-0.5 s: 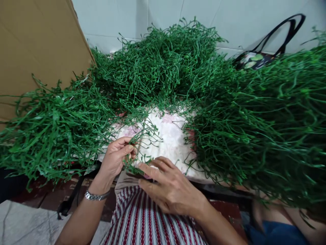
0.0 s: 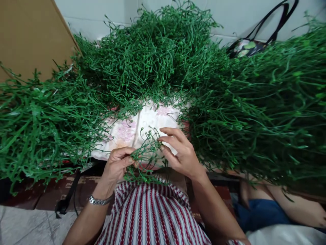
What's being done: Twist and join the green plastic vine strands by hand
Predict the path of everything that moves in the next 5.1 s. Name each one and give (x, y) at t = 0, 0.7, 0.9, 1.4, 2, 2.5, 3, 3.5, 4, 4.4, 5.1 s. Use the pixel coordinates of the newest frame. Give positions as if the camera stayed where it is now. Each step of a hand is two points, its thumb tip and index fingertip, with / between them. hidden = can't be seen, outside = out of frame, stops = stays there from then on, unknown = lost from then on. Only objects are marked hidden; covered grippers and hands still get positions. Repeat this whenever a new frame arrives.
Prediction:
green plastic vine sprig: (146, 157) (156, 150) (155, 149) (154, 153) (155, 163) (152, 172) (144, 181) (155, 159) (135, 183) (149, 161) (142, 161)
left hand: (134, 158)/(135, 152) (150, 152)/(156, 145) (151, 150)/(155, 148) (150, 151)/(151, 154) (152, 155)/(154, 159) (150, 167)/(148, 175) (144, 164)/(147, 168) (152, 149)/(153, 151) (138, 162)/(140, 165) (153, 142)/(152, 145) (147, 135)/(143, 137)
right hand: (164, 146)/(158, 139) (161, 147)/(156, 145) (158, 149)/(155, 145) (156, 154)/(153, 150) (155, 158)/(149, 149) (159, 165)/(159, 167) (179, 170)/(175, 173) (150, 158)/(149, 155) (172, 183)/(174, 188) (146, 157)/(149, 145) (144, 156)/(145, 159)

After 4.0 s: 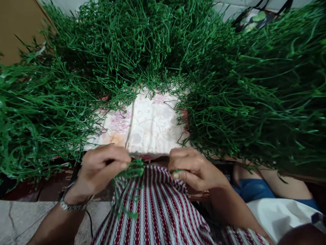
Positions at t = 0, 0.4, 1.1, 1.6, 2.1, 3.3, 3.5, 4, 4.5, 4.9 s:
green plastic vine sprig: (130, 178) (146, 152) (139, 154) (134, 155) (139, 152) (134, 153) (138, 153) (141, 154) (151, 207) (148, 208)
left hand: (134, 155)/(136, 158) (150, 133)/(149, 136) (144, 126)/(139, 127) (142, 116)/(138, 119) (136, 121)/(135, 115) (135, 143)/(133, 141) (137, 145)/(134, 143) (141, 151)/(140, 155) (131, 200)/(124, 207) (133, 200)/(131, 217)
right hand: (171, 176)/(173, 179) (143, 149)/(147, 136) (141, 148)/(142, 151) (159, 137)/(154, 133) (140, 144)/(142, 140) (168, 128)/(170, 131) (148, 138)/(144, 132) (142, 155)/(146, 154) (152, 208)/(167, 204) (155, 217)/(173, 207)

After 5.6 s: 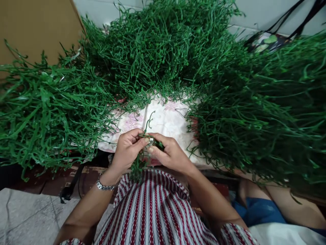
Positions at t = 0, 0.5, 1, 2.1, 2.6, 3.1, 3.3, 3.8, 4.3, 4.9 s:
green plastic vine sprig: (144, 150) (149, 147) (153, 155) (174, 197) (149, 146) (151, 141) (155, 142) (155, 142) (154, 144) (150, 144)
left hand: (151, 140)/(148, 141) (153, 133)/(149, 136) (161, 150)/(155, 149) unknown
right hand: (150, 148)/(145, 141) (151, 146)/(155, 155) (157, 153)/(162, 158) outside/(202, 222) (172, 138)/(165, 139) (167, 139)/(166, 127) (155, 137)/(155, 124) (157, 132)/(159, 135) (157, 146)/(164, 155) (153, 137)/(150, 132)

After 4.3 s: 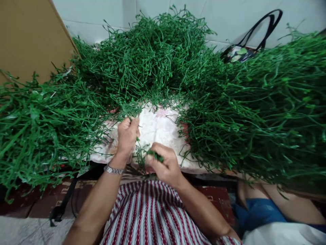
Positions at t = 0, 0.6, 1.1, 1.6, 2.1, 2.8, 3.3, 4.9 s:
green plastic vine sprig: (144, 152) (139, 153) (148, 148) (144, 150) (141, 153) (148, 151) (152, 161) (113, 203)
left hand: (139, 117)/(135, 124) (137, 119)/(137, 128) (137, 128)/(140, 128) (139, 144)/(138, 148) (138, 146)/(138, 148) (143, 149)/(142, 154) (147, 162)/(148, 168) (132, 192)/(118, 206)
right hand: (146, 154)/(153, 162) (142, 145)/(139, 141) (146, 142)/(148, 142) (153, 136)/(149, 134) (144, 152)/(146, 153) (149, 155)/(152, 156) (156, 164)/(156, 166) (164, 192)/(177, 193)

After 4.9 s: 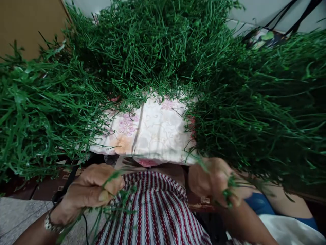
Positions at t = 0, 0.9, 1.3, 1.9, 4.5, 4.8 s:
green plastic vine sprig: (116, 199) (142, 159) (140, 161) (140, 153) (154, 144) (149, 143)
left hand: (138, 190)/(122, 201) (150, 146)/(147, 147) (143, 151)/(142, 154) (143, 139)/(139, 145) (146, 146)/(145, 135) (143, 150)/(146, 137)
right hand: (174, 191)/(184, 190) (148, 159)/(152, 159) (150, 164)/(150, 162) (165, 157)/(165, 159) unknown

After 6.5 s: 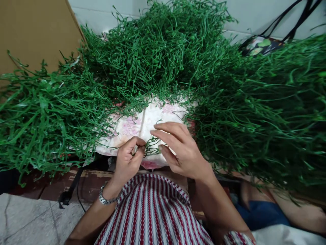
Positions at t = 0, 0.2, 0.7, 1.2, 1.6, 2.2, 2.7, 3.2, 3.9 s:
green plastic vine sprig: (151, 145) (151, 154) (150, 171) (136, 173) (155, 164) (155, 164) (154, 160) (154, 163) (150, 164)
left hand: (142, 147)/(144, 149) (145, 152)/(148, 154) (140, 166)/(147, 172) (129, 169)/(139, 173) (147, 159)/(150, 161) (148, 159)/(150, 162) (146, 157)/(148, 158) (145, 160)/(147, 164) (147, 159)/(146, 161)
right hand: (162, 147)/(152, 137) (156, 150)/(149, 144) (167, 162)/(168, 167) (184, 167)/(183, 174) (162, 150)/(155, 150) (153, 163)/(156, 168) (153, 162)/(150, 159) (150, 164)/(151, 165) (150, 162)/(149, 160)

